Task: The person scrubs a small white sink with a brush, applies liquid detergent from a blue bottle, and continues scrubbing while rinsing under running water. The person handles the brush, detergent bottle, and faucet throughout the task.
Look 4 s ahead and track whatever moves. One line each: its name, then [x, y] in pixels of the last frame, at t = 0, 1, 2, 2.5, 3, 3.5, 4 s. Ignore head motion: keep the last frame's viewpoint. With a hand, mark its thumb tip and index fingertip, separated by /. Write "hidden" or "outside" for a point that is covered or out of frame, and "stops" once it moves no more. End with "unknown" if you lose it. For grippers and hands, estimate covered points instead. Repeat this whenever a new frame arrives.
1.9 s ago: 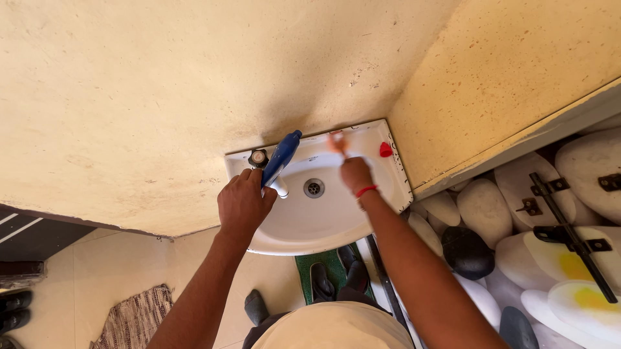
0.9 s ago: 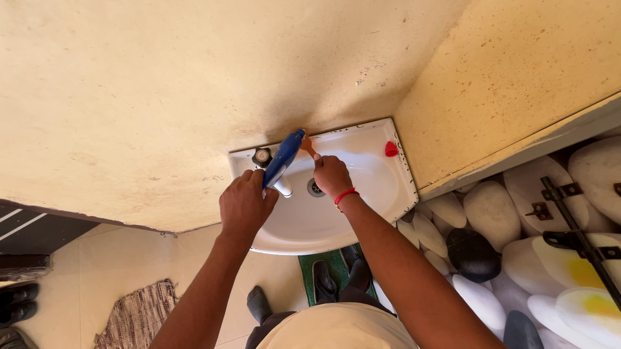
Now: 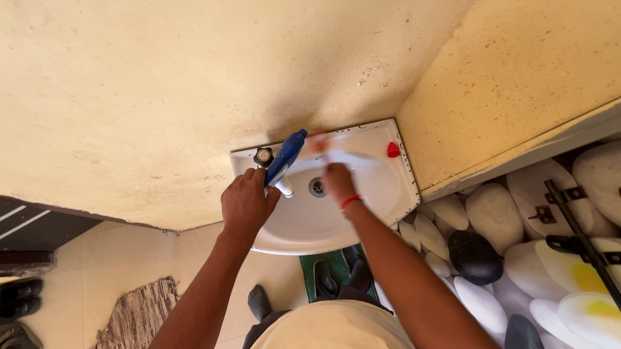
orange scrub brush: [323, 152] [348, 151] [316, 158] [378, 145] [299, 171] [372, 149] [334, 157]
blue detergent bottle: [284, 159] [284, 160] [286, 158] [285, 157] [285, 159] [282, 158] [268, 167]
left hand: [270, 187]/[262, 187] [269, 189]/[262, 186] [271, 187]/[265, 185] [270, 187]/[264, 182] [272, 188]/[264, 185] [269, 187]/[262, 184] [255, 185]/[248, 183]
right hand: [328, 164]/[328, 172] [351, 162]/[349, 173] [323, 173]/[322, 180] [382, 156]/[380, 169] [305, 178]/[310, 194] [376, 159]/[374, 172] [343, 167]/[345, 183]

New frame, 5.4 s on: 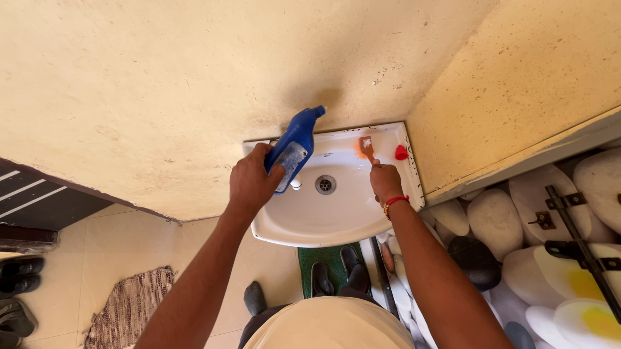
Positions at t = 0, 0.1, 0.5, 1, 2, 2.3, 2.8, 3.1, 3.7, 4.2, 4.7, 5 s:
orange scrub brush: [369, 152] [367, 150] [334, 155] [310, 164] [351, 155] [354, 154] [348, 150] [367, 145] [348, 151] [337, 152] [337, 149] [319, 157]
left hand: [277, 167]/[271, 153] [274, 170]/[267, 156] [269, 177]/[260, 165] [274, 176]/[265, 163] [275, 180]/[266, 166] [277, 179]/[269, 167] [275, 179]/[267, 165] [286, 168]/[274, 163] [282, 171]/[271, 165] [280, 173]/[270, 167] [281, 169]/[272, 162] [282, 170]/[274, 162]
right hand: [374, 159]/[372, 178] [372, 156]/[367, 176] [341, 166]/[341, 177] [318, 174]/[320, 187] [354, 168]/[355, 174] [360, 166]/[358, 174] [356, 161]/[355, 170] [371, 155]/[366, 169] [354, 158]/[352, 177] [343, 157]/[347, 171] [345, 155]/[348, 172] [329, 172]/[329, 180]

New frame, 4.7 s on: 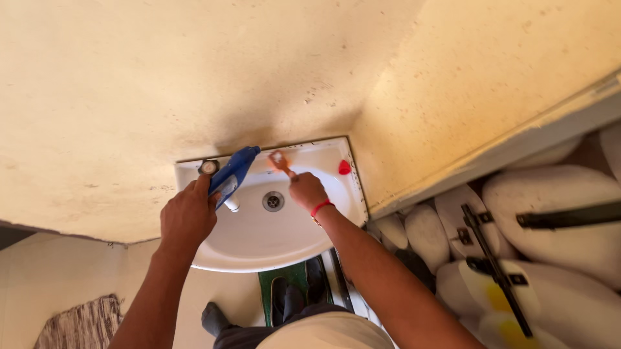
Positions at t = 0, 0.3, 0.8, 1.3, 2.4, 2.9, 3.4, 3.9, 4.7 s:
orange scrub brush: [283, 166] [267, 174] [260, 172] [302, 163] [286, 165] [279, 162] [278, 165] [267, 168] [248, 182]
blue detergent bottle: [231, 176] [231, 176] [229, 176] [223, 177] [217, 180] [216, 224] [211, 232] [203, 231] [208, 231]
left hand: [217, 195]/[207, 188] [219, 195]/[210, 188] [219, 196]/[209, 194] [217, 196]/[205, 191] [215, 203]/[200, 205] [204, 241]/[192, 234] [203, 239]/[194, 245] [198, 229]/[182, 241] [207, 229]/[185, 232]
right hand: [292, 172]/[296, 189] [278, 189]/[279, 197] [270, 183]/[273, 198] [309, 172]/[307, 192] [293, 176]/[296, 190] [288, 170]/[291, 189] [285, 172]/[286, 195] [273, 176]/[276, 197] [258, 193]/[264, 213]

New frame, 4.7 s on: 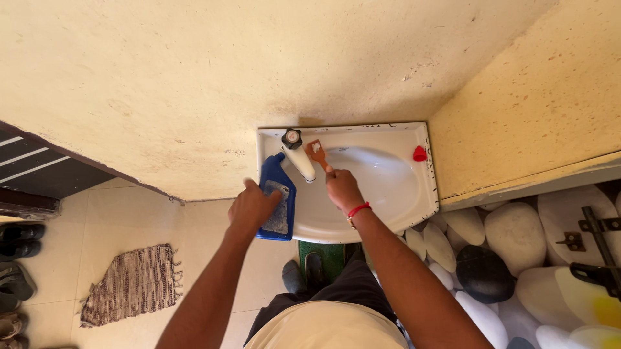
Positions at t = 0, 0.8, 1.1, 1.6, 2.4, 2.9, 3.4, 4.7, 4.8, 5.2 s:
orange scrub brush: [320, 157] [338, 149] [323, 155] [324, 151] [324, 152] [323, 156] [338, 150] [325, 189] [324, 189] [329, 179]
left hand: [279, 195]/[256, 194] [274, 187]/[263, 170] [277, 191]/[264, 171] [281, 192]/[267, 173] [282, 189]/[268, 172] [299, 160]/[282, 140] [286, 143]/[279, 126] [297, 123]/[285, 148] stops
right hand: [329, 169]/[331, 190] [344, 159]/[341, 178] [328, 164]/[328, 181] [333, 161]/[334, 181] [331, 159]/[332, 182] [330, 162]/[332, 185] [345, 161]/[343, 178] [333, 195]/[340, 216] [331, 194]/[339, 215] [336, 196]/[344, 201]

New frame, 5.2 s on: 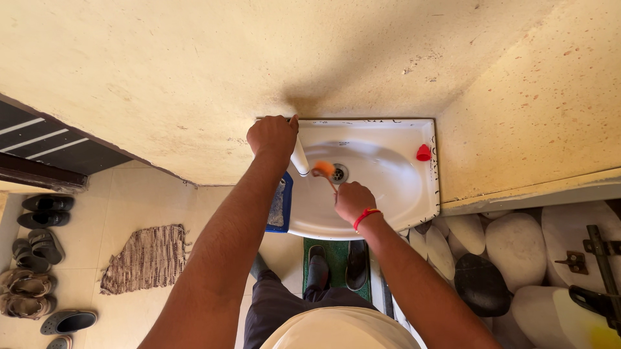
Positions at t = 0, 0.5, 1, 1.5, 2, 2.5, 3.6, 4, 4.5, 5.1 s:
orange scrub brush: [328, 177] [344, 183] [344, 179] [344, 175] [344, 175] [344, 175] hidden hidden [342, 184] [341, 153]
left hand: [295, 117]/[281, 145] [296, 117]/[283, 146] [296, 117]/[281, 144] [296, 117]/[282, 143] [297, 117]/[283, 145] [297, 117]/[283, 146] [296, 116]/[284, 143] [300, 126]/[280, 134] [290, 143]/[285, 139] [293, 145]/[287, 119]
right hand: [335, 195]/[343, 201] [347, 190]/[354, 196] [312, 179]/[311, 172] [305, 175]/[299, 171] [309, 176]/[313, 186] [302, 174]/[298, 178] [328, 152]/[312, 161] [344, 152]/[331, 155] [341, 190]/[357, 195] [352, 171]/[349, 181]

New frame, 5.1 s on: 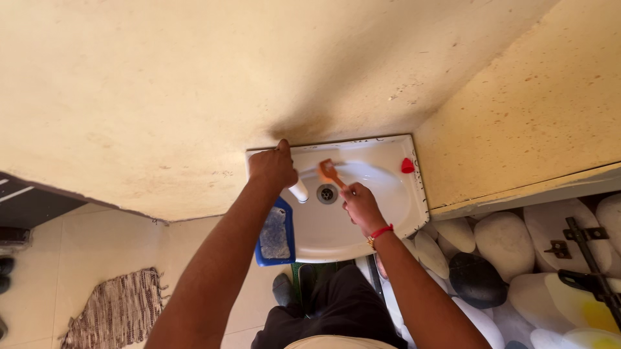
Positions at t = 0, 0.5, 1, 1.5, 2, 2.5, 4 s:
orange scrub brush: [333, 175] [327, 168] [317, 169] [365, 164] [314, 159] [378, 154] [327, 162]
left hand: [289, 174]/[280, 150] [288, 166]/[277, 152] [282, 173]/[276, 156] [282, 170]/[276, 156] [284, 168]/[276, 156] [282, 169]/[274, 154] [290, 155]/[272, 152]
right hand: [345, 191]/[343, 200] [334, 179]/[334, 191] [324, 178]/[323, 194] [372, 174]/[367, 196] [322, 169]/[322, 187] [383, 163]/[374, 182] [331, 171]/[328, 184]

